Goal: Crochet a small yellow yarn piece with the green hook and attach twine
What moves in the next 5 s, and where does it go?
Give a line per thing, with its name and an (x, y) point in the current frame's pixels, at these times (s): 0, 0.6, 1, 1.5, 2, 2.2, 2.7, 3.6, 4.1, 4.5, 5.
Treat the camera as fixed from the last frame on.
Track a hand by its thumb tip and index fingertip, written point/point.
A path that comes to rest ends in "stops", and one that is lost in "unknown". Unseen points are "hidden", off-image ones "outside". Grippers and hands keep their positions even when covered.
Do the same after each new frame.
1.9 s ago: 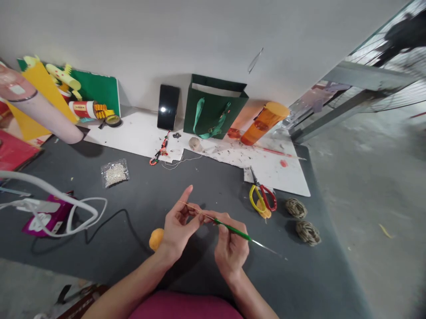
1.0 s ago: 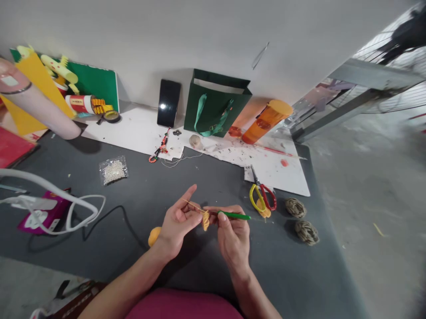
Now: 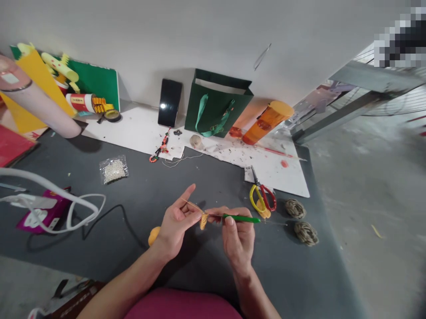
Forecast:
green crochet hook: (241, 219) (229, 246) (216, 247) (223, 269) (225, 303) (225, 295) (236, 272) (257, 237) (259, 229) (249, 214) (240, 216)
yellow crocheted piece: (204, 222) (202, 210) (199, 204) (199, 208) (204, 218) (204, 216) (196, 215) (218, 226) (214, 227) (210, 229) (206, 225)
left hand: (202, 212)/(194, 185) (200, 208)/(187, 183) (196, 203)/(181, 182) (196, 218)/(188, 201) (199, 223)/(174, 188) (197, 221)/(178, 194) (212, 222)/(192, 183) (215, 218)/(205, 185) (210, 214)/(211, 191) (211, 219)/(213, 193) (212, 218)/(208, 190)
right hand: (229, 217)/(226, 217) (212, 225)/(208, 223) (205, 224)/(200, 223) (207, 237)/(205, 241) (216, 266)/(206, 264) (216, 261)/(205, 257) (218, 238)/(216, 242) (235, 227)/(229, 221) (240, 223)/(233, 222) (236, 213)/(231, 215) (225, 213)/(222, 214)

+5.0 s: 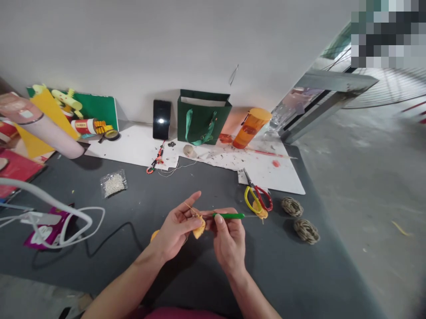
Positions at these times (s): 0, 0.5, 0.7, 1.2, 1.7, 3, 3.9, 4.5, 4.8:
green crochet hook: (230, 216) (233, 216) (231, 213) (222, 219) (222, 215) (220, 219) (224, 225) (223, 224) (225, 221)
yellow crocheted piece: (199, 228) (195, 232) (193, 234) (202, 223) (204, 226) (199, 225) stops
left hand: (203, 220)/(200, 194) (199, 224)/(204, 196) (199, 228)/(207, 199) (205, 226)/(194, 191) (198, 215)/(192, 191) (200, 219)/(193, 191) (199, 218)/(187, 188) stops
right hand: (216, 214)/(214, 215) (222, 215)/(220, 218) (222, 214)/(219, 216) (210, 217)/(209, 218) (209, 214)/(209, 214) (205, 215)/(209, 215) (207, 219)/(209, 219) (207, 219)/(210, 220) (210, 217)/(213, 218)

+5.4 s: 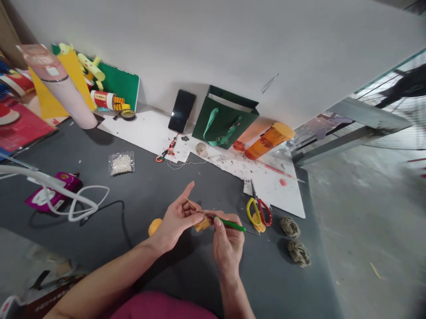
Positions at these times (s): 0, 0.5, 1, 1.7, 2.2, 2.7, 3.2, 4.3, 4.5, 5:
green crochet hook: (231, 225) (231, 226) (238, 228) (236, 222) (234, 224) (232, 224) (234, 230) (240, 233) (245, 223) (220, 208)
yellow crocheted piece: (202, 223) (204, 226) (203, 227) (203, 231) (203, 222) (200, 221) (197, 226) (200, 226) (195, 222) (194, 218)
left hand: (205, 214)/(193, 183) (207, 216)/(197, 190) (205, 215)/(199, 191) (207, 218)/(205, 193) (208, 221)/(197, 187) (209, 222)/(196, 185) (205, 213)/(196, 185) (206, 213)/(203, 193) (203, 209)/(198, 188) (202, 206)/(197, 189)
right hand: (215, 218)/(216, 219) (215, 219)/(217, 220) (223, 221)/(222, 221) (224, 218)/(222, 220) (222, 219)/(220, 220) (222, 218)/(220, 220) (219, 222)/(219, 223) (218, 220)/(214, 216) (227, 214)/(221, 214) (217, 211)/(215, 212)

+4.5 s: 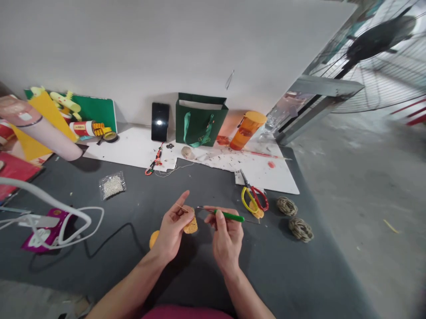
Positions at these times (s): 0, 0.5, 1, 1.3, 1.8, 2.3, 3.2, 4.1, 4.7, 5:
green crochet hook: (230, 216) (211, 207) (205, 202) stops
yellow crocheted piece: (190, 226) (190, 222) (191, 223) (195, 226) (166, 220) (165, 238) (192, 209) (193, 210) (194, 214) (190, 209)
red and yellow scissors: (253, 195) (253, 195) (251, 192) (248, 192) (217, 197) (204, 199) (233, 239) (226, 249) (225, 244) (224, 216)
yellow crocheted piece: (257, 210) (257, 210) (257, 210) (250, 211) (227, 217) (202, 223) stops
left hand: (194, 212)/(188, 193) (193, 209)/(188, 193) (195, 210)/(192, 195) (200, 213)/(196, 197) (170, 203)/(170, 182) (176, 234)/(176, 217) (202, 205)/(198, 188) (205, 208)/(200, 190) (207, 213)/(204, 195) (202, 207)/(195, 187)
right hand: (218, 210)/(214, 212) (213, 210)/(212, 211) (253, 196)/(254, 184) (251, 194)/(251, 184) (221, 201)/(219, 188) (204, 201)/(205, 190) (239, 233)/(217, 224) (228, 234)/(208, 238) (224, 226)/(210, 233) (225, 219)/(225, 207)

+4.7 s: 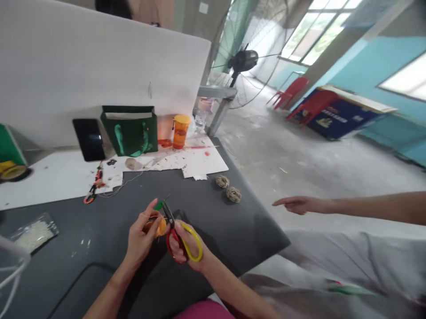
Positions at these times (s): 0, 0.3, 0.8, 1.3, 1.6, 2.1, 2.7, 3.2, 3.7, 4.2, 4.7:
red and yellow scissors: (180, 236) (179, 212) (180, 208) (189, 208) stops
left hand: (161, 216)/(157, 200) (156, 212)/(147, 196) (154, 213)/(144, 197) (156, 214)/(150, 198) stops
right hand: (175, 221)/(168, 233) (181, 214)/(179, 203) (181, 208)/(180, 200) (156, 229)/(158, 215) (159, 216)/(160, 216) (163, 212)/(163, 217) (162, 212)/(163, 219) (162, 215)/(164, 219) stops

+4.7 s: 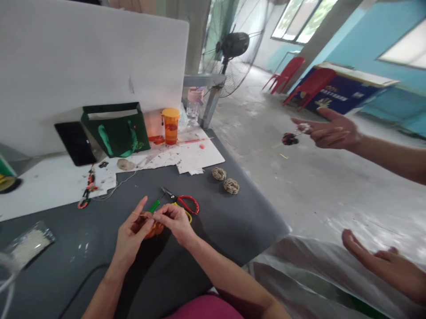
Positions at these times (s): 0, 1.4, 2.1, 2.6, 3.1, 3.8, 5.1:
yellow crocheted piece: (150, 224) (151, 225) (161, 224) (169, 216) (174, 216) (162, 214) (158, 230)
yellow yarn ball: (150, 232) (150, 232) (150, 232) (150, 232) (146, 224) (131, 183) (131, 183)
left hand: (154, 216)/(145, 198) (144, 213)/(136, 199) (134, 195)/(134, 184) (132, 190)/(134, 192) (151, 227)/(155, 213) (166, 216)/(165, 213) (153, 221)/(154, 224)
right hand: (155, 216)/(157, 218) (154, 214)/(159, 217) (159, 210)/(162, 213) (166, 203)/(168, 208) (169, 200)/(172, 205) (165, 208)/(168, 210) (152, 240)/(160, 232)

